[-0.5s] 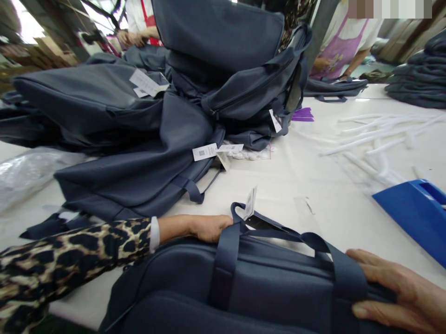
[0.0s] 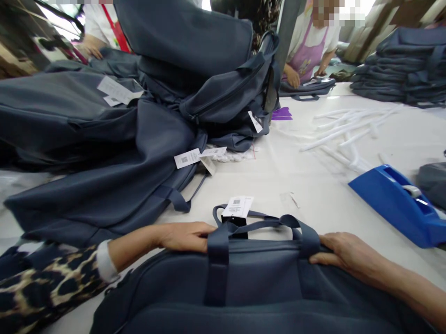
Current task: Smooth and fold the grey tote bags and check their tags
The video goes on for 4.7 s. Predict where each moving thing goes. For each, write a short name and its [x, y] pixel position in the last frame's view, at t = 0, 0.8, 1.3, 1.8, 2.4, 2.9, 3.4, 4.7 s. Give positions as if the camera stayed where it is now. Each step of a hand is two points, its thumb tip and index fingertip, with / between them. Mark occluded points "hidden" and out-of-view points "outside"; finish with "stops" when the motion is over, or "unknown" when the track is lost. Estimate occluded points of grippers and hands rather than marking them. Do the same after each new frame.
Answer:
grey tote bag: [254, 288] [256, 310] [264, 321] [260, 286] [239, 280] [249, 244] [256, 233] [262, 248]
left hand: [221, 253]/[224, 252] [211, 241]/[206, 241] [210, 218]/[205, 215] [229, 194]/[228, 187] [282, 257]/[282, 227] [278, 257]/[282, 227] [271, 253]/[280, 228] [339, 235]/[340, 231]
right hand: [306, 255]/[316, 255] [304, 246]/[315, 247] [305, 222]/[313, 218] [294, 208]/[299, 207] [278, 211]/[281, 198] [281, 223]/[275, 204] [284, 216]/[280, 198] [362, 243]/[365, 249]

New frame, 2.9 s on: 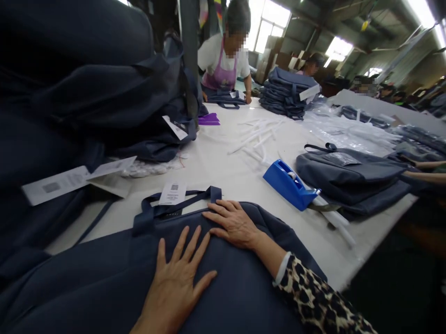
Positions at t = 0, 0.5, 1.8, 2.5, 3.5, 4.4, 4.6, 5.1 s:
grey tote bag: [174, 274] [181, 256] [184, 274] [184, 270] [155, 275] outside outside outside
left hand: [211, 269]/[211, 236] [205, 268]/[209, 237] [252, 226]/[253, 222] [242, 211]/[238, 199] [223, 280]/[229, 250] outside outside outside
right hand: [209, 232]/[203, 214] [211, 224]/[205, 207] [268, 225]/[271, 228] [261, 215]/[266, 221] unknown

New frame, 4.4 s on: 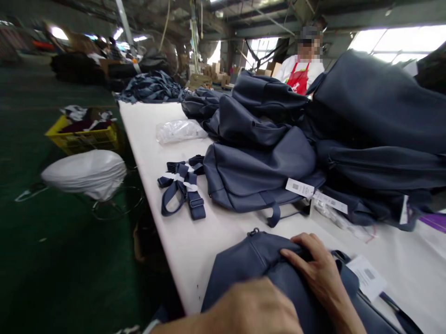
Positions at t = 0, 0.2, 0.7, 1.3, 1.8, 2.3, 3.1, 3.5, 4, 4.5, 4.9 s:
grey tote bag: [289, 289] [288, 287] [282, 280] [277, 284] [274, 280] [271, 277] [287, 294] [310, 309] outside outside outside
left hand: [285, 304]/[286, 284] [272, 254]/[273, 235] [283, 280]/[275, 261] [277, 264]/[277, 257] [284, 258]/[280, 252] [271, 260]/[269, 252] [266, 256]/[263, 250] outside/[313, 309] outside/[307, 304] outside/[321, 324] unknown
right hand: [283, 250]/[290, 249] [285, 250]/[297, 259] [282, 264]/[296, 260] [284, 260]/[292, 258] [287, 267]/[298, 264] [285, 267]/[296, 262] [276, 243]/[283, 243] [277, 241]/[285, 242] [309, 273]/[308, 252] outside outside

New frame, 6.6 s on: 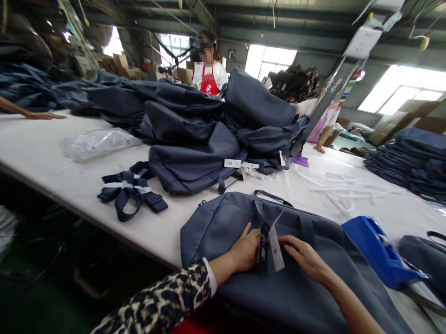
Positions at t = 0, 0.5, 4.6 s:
grey tote bag: [275, 264] [279, 266] [264, 237]
bunch of paper hang tags: [271, 245] [264, 237] [262, 242]
left hand: [266, 250]/[272, 248] [260, 221]/[265, 235] [263, 231]/[259, 231]
right hand: [284, 247]/[275, 243] [276, 222]/[281, 209] [267, 240]/[266, 228]

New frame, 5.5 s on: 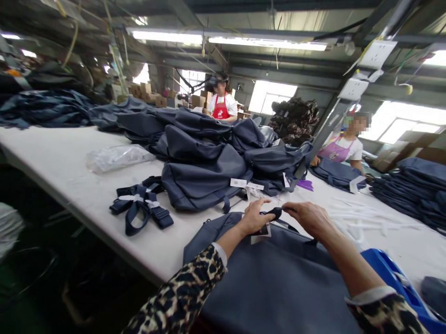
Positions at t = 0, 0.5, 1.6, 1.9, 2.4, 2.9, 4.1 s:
grey tote bag: [279, 278] [279, 278] [270, 274] [267, 273] [270, 281] [274, 288] [274, 288]
bunch of paper hang tags: [261, 230] [276, 242] [269, 239] [264, 240] [260, 247] [263, 246] [259, 249]
left hand: [275, 220]/[273, 206] [276, 226]/[275, 222] [269, 211]/[270, 217] [268, 211]/[269, 217] [263, 227]/[266, 226] [262, 228]/[265, 225] [261, 223]/[264, 224]
right hand: [286, 210]/[283, 209] [293, 205]/[289, 203] [283, 224]/[275, 214] [274, 229]/[272, 228] [257, 251]/[257, 241] [272, 247]/[278, 238] [256, 243]/[260, 251]

